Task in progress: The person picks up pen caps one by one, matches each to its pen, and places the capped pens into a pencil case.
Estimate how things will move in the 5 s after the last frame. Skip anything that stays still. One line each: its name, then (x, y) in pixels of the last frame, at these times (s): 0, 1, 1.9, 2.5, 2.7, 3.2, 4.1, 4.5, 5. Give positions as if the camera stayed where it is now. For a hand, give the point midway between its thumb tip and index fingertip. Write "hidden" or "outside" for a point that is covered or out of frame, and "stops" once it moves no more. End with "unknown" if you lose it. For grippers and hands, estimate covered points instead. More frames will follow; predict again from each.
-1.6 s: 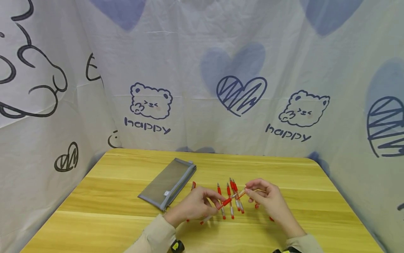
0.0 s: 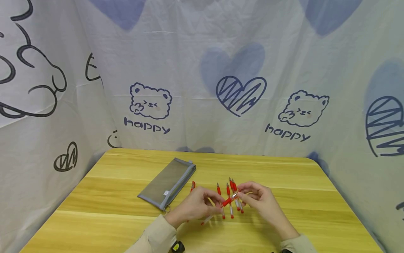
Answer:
red gel pen: (220, 208) (220, 210) (223, 213) (222, 213) (221, 212) (212, 204) (192, 197) (188, 199) (186, 200)
clear pen cap with red clip: (235, 196) (236, 198) (237, 198) (236, 196) (234, 195) (221, 187) (198, 182) (192, 183) (190, 185)
left hand: (222, 203) (222, 206) (224, 207) (225, 205) (224, 204) (215, 195) (196, 188) (191, 188) (189, 190)
right hand: (235, 188) (233, 191) (233, 192) (232, 189) (233, 187) (236, 187) (241, 183) stops

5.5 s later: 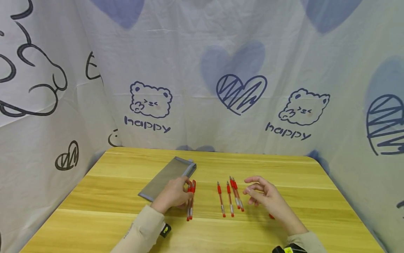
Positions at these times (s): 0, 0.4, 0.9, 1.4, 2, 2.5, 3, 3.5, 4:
left hand: (192, 188) (196, 186) (201, 187) (206, 187) (215, 186) (219, 186) (220, 186) (219, 187) (217, 190)
right hand: (242, 182) (243, 181) (247, 180) (250, 180) (260, 183) (270, 188) (276, 189) (277, 189) (280, 190)

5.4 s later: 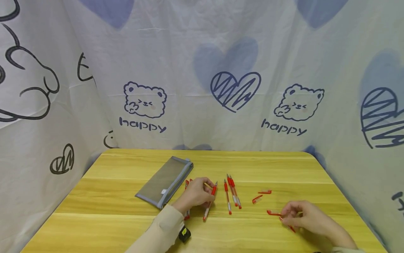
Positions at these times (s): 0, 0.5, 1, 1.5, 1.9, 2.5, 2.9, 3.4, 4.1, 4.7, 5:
red gel pen: (211, 202) (210, 203) (210, 202) (211, 202) (211, 201) (211, 200) (214, 199) (218, 200) (222, 203) stops
clear pen cap with red clip: (287, 223) (289, 223) (292, 220) (293, 217) (293, 216) (291, 202) (280, 182) (266, 177) (257, 179) (247, 184) (244, 184)
left hand: (213, 191) (213, 191) (213, 191) (213, 190) (214, 190) (214, 188) (217, 189) (221, 190) (226, 193) (226, 196) (227, 197)
right hand: (276, 214) (278, 214) (281, 212) (282, 211) (282, 210) (278, 195) (270, 176) (262, 168) (255, 169) (246, 173) (244, 174)

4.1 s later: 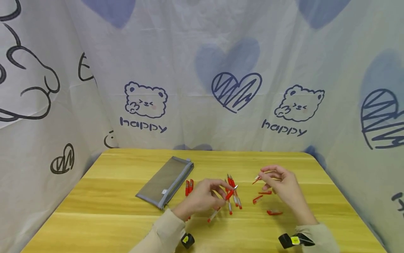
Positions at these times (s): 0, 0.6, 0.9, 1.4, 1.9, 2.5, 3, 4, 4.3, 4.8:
red gel pen: (223, 203) (225, 204) (225, 204) (227, 203) (228, 203) (229, 202) (230, 202) (229, 207) stops
clear pen cap with red clip: (258, 179) (248, 184) (245, 184) (242, 186) (243, 186) (243, 185) (243, 185) (241, 189) stops
left hand: (227, 194) (227, 197) (228, 197) (229, 196) (229, 196) (230, 196) (231, 196) (231, 199) stops
right hand: (256, 170) (247, 174) (245, 175) (241, 178) (240, 178) (240, 178) (239, 176) (237, 181) stops

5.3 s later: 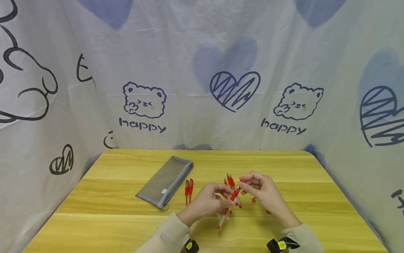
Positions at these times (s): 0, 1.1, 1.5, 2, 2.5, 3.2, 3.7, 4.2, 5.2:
red gel pen: (230, 206) (223, 201) (210, 196) (200, 196) (200, 198) stops
clear pen cap with red clip: (239, 188) (230, 181) (214, 177) (201, 181) (200, 184) stops
left hand: (231, 196) (226, 188) (212, 183) (202, 184) (201, 188) (201, 188) (202, 186) (204, 185) (212, 186)
right hand: (236, 179) (240, 174) (243, 174) (251, 169) (256, 166) (258, 166) stops

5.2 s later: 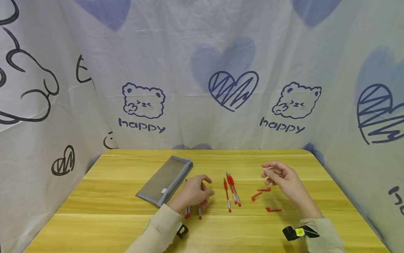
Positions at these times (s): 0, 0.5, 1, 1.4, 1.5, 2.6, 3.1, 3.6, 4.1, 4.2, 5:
red gel pen: (227, 195) (227, 195) (227, 195) (227, 195) (227, 195) (227, 194) (227, 193) (224, 194) (221, 195) (220, 195) (218, 198)
left hand: (211, 185) (217, 185) (221, 185) (225, 184) (225, 185) (228, 184) (226, 184) (221, 189) stops
right hand: (259, 165) (262, 165) (264, 169) (267, 172) (267, 173) (272, 183) (274, 184) (273, 184) (270, 190) (268, 189) (265, 186)

